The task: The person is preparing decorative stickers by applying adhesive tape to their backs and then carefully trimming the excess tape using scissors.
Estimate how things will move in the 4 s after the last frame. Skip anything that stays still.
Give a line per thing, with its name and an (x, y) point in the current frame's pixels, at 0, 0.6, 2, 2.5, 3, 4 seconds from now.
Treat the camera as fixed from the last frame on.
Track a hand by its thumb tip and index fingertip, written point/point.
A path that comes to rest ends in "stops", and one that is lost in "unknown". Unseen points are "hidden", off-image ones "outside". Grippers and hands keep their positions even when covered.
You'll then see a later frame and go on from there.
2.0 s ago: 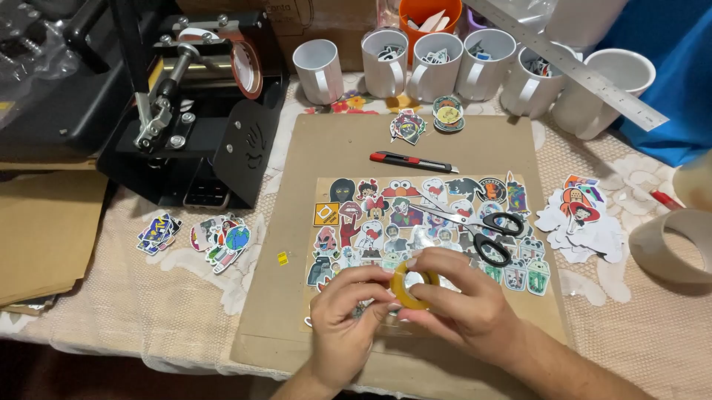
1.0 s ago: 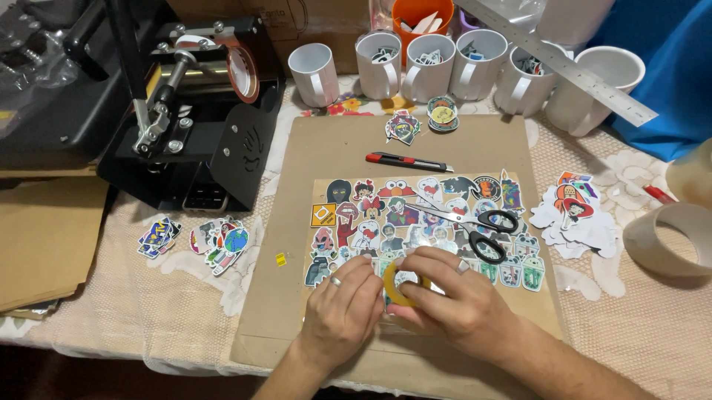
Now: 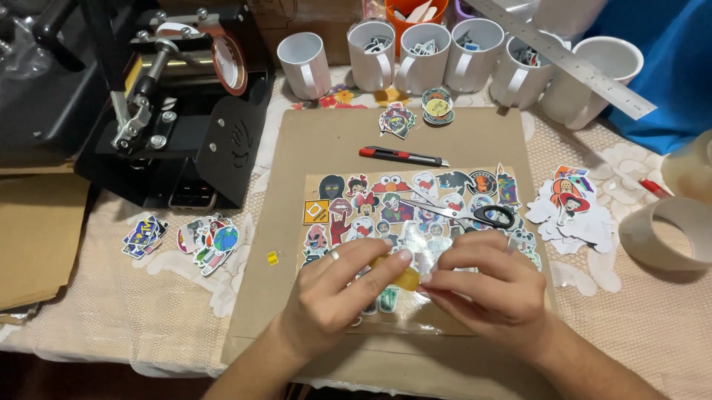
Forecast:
yellow tape roll: (400, 274) (392, 268) (366, 253) (373, 266) (380, 274) (382, 274)
red and black utility knife: (403, 157) (403, 157) (438, 206) (419, 258) (412, 275) (411, 276)
left hand: (383, 279)/(401, 256) (366, 255)/(387, 240) (356, 239)/(362, 221) (357, 252)/(368, 233) (363, 261)/(377, 242) (363, 266)/(377, 244)
right hand: (423, 285)/(428, 277) (456, 229)/(460, 228) (455, 200)/(445, 189) (440, 273)/(423, 263) (411, 293)/(422, 283) (409, 288)/(428, 292)

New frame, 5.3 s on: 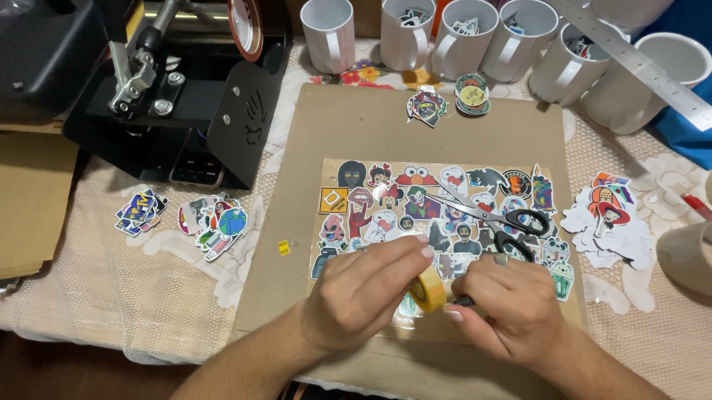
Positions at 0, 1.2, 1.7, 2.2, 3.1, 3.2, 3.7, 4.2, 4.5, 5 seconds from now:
yellow tape roll: (427, 289) (441, 259) (449, 262) (443, 265) (456, 255) (456, 255) (455, 251) (455, 252) (451, 251) (432, 257)
red and black utility knife: (464, 300) (513, 170) stops
left hand: (405, 274)/(424, 252) (415, 247)/(426, 214) (425, 259)/(437, 247) (416, 256)/(423, 259) (414, 250)/(430, 240) (421, 252)/(430, 240) (419, 258)/(422, 249) (428, 253)/(434, 240) (428, 246)/(429, 246) (412, 250)/(423, 247)
right hand: (454, 308)/(463, 301) (438, 284)/(444, 270) (436, 284)/(440, 267) (433, 289)/(439, 273) (442, 273)/(454, 263) (444, 273)/(455, 263) (444, 271)/(455, 259) (440, 274)/(454, 259) (434, 273)/(452, 258) (417, 280)/(437, 275)

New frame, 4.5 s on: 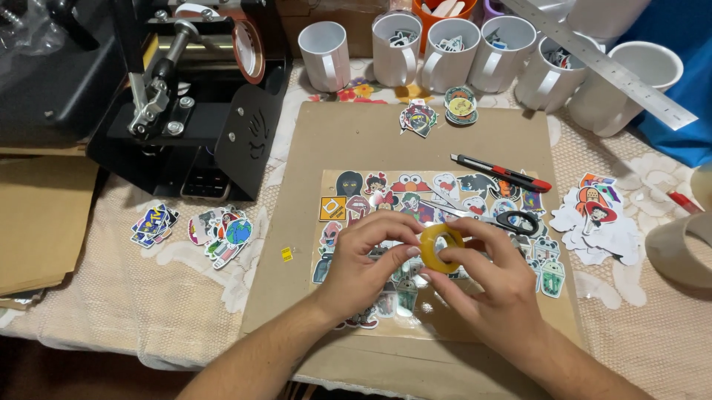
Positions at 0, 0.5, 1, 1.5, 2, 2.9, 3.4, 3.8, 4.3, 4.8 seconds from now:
yellow tape roll: (441, 249) (424, 256) (411, 263) (415, 263) (415, 251) (427, 249) (427, 249) (425, 252) (422, 244) (434, 244)
black-handled scissors: (483, 219) (483, 219) (480, 220) (483, 218) (526, 251) (508, 279) (506, 275) (497, 270) (499, 252) (451, 248)
left hand: (418, 245)/(419, 245) (405, 250)/(414, 246) (403, 241)/(409, 238) (411, 241)/(416, 244) (413, 234)/(414, 239) (414, 229)/(425, 232) (432, 226)/(457, 202) (424, 239)/(451, 194) (418, 228)/(419, 168) (423, 226)/(407, 163)
right hand: (427, 271)/(442, 256) (411, 279)/(431, 273) (483, 238)/(480, 211) (517, 241)/(499, 210) (518, 300)/(529, 268) (510, 312)/(522, 287) (513, 305)/(521, 282) (522, 298)/(515, 279) (520, 282)/(507, 252) (433, 271)/(444, 268)

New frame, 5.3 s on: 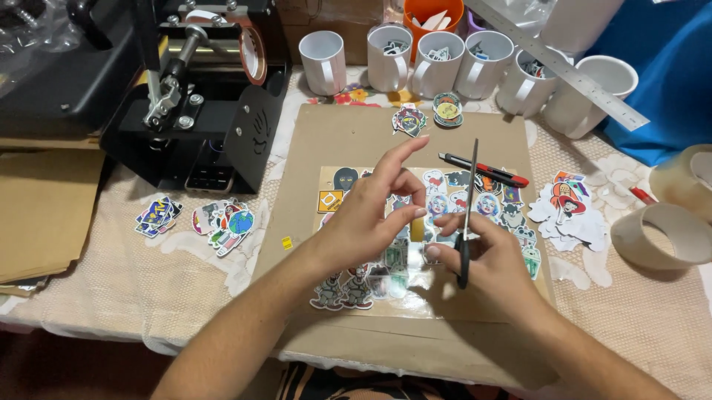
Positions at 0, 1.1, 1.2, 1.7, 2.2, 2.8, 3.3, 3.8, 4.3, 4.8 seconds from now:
yellow tape roll: (417, 227) (412, 214) (413, 213) (417, 202) (409, 213) (405, 208) (406, 207) (407, 211) (422, 190) (428, 190)
black-handled scissors: (466, 222) (496, 242) (495, 239) (486, 230) (480, 233) (490, 232) (463, 199) (456, 206) (513, 238) (531, 222)
small clear tape piece: hidden hidden hidden hidden hidden hidden (373, 70) (351, 58) hidden hidden
left hand: (422, 210)/(427, 138) (417, 185)/(434, 103) (420, 186)/(434, 103) (417, 185)/(421, 106) (400, 194)/(400, 118) (403, 183)/(383, 87) (409, 174)/(372, 78) (404, 176)/(354, 78) (420, 154)/(378, 32) (440, 152)/(398, 18)
right hand: (429, 251)/(444, 236) (499, 291)/(512, 264) (498, 287)/(511, 260) (487, 269)/(516, 258) (478, 268)/(495, 250) (493, 268)/(508, 244) (406, 243)/(436, 239) (401, 234)/(427, 235) (481, 282)/(493, 248) (521, 276)/(536, 230)

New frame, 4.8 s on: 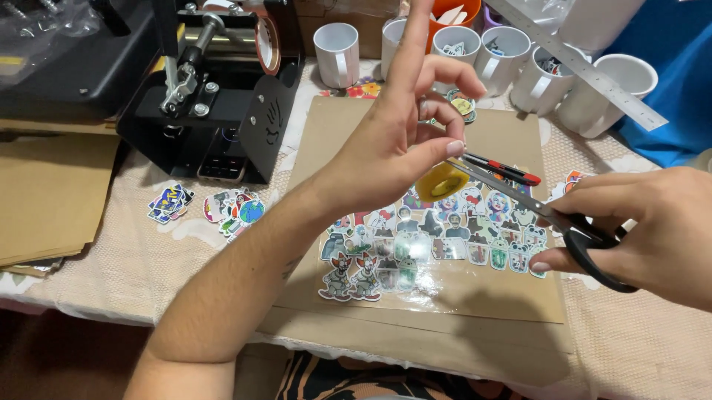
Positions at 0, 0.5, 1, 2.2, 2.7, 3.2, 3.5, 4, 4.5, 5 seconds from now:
yellow tape roll: (442, 181) (430, 172) hidden (330, 106) stops
black-handled scissors: (547, 213) (524, 188) (381, 140) (375, 128) stops
globe sticker: (251, 211) (251, 211) (251, 211) (251, 211) (251, 211) (255, 208) (275, 216) (327, 236) (352, 237) (368, 234)
small clear tape piece: hidden hidden hidden (216, 106) hidden hidden hidden (221, 185) (239, 187) hidden
left hand: (460, 139)/(425, 2) (443, 125)/(409, 3) (329, 109)/(250, 17) (298, 194)/(221, 120) (235, 238)/(165, 196) (261, 224)/(243, 176) (238, 214)/(220, 183) (307, 251)/(219, 200) (339, 257)/(241, 205) (354, 248)/(268, 191)
right hand: (535, 267)/(551, 222) (517, 239)/(532, 200) (373, 164)/(385, 150) (342, 183)/(342, 183) (345, 211)/(343, 208) (361, 221)/(356, 216) (366, 224)/(362, 219) (338, 247)/(346, 253) (364, 243)/(373, 247) (374, 237)/(376, 246)

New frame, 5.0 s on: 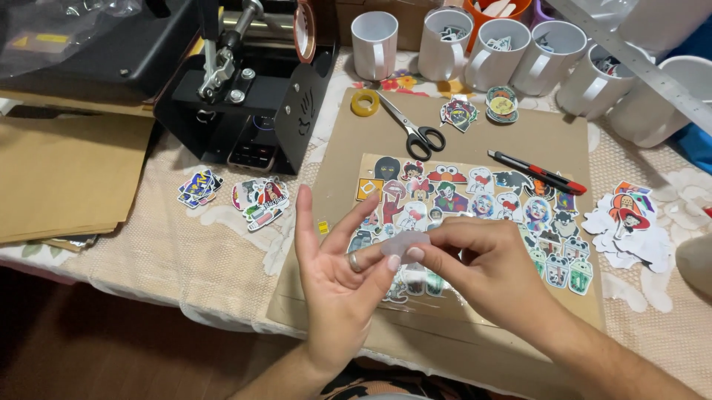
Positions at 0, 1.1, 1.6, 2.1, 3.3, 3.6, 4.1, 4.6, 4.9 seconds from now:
dark red cartoon sticker: (274, 193) (274, 193) (274, 193) (274, 193) (391, 260) (397, 265) (402, 271) (458, 241) (632, 244)
left hand: (391, 261)/(303, 193) (436, 309)/(421, 209) (414, 301)/(395, 206) (271, 229)/(232, 178) (379, 267)/(345, 202) (388, 272)/(354, 206) (389, 280)/(355, 216) (415, 275)/(381, 209) (451, 327)/(480, 280)
right hand: (411, 249)/(411, 257) (493, 273)/(484, 252) (468, 258)/(467, 256) (490, 247)/(491, 243) (403, 276)/(410, 282) (407, 270)/(415, 276) (415, 269)/(425, 258) (486, 243)/(482, 249) (647, 233)/(654, 250)

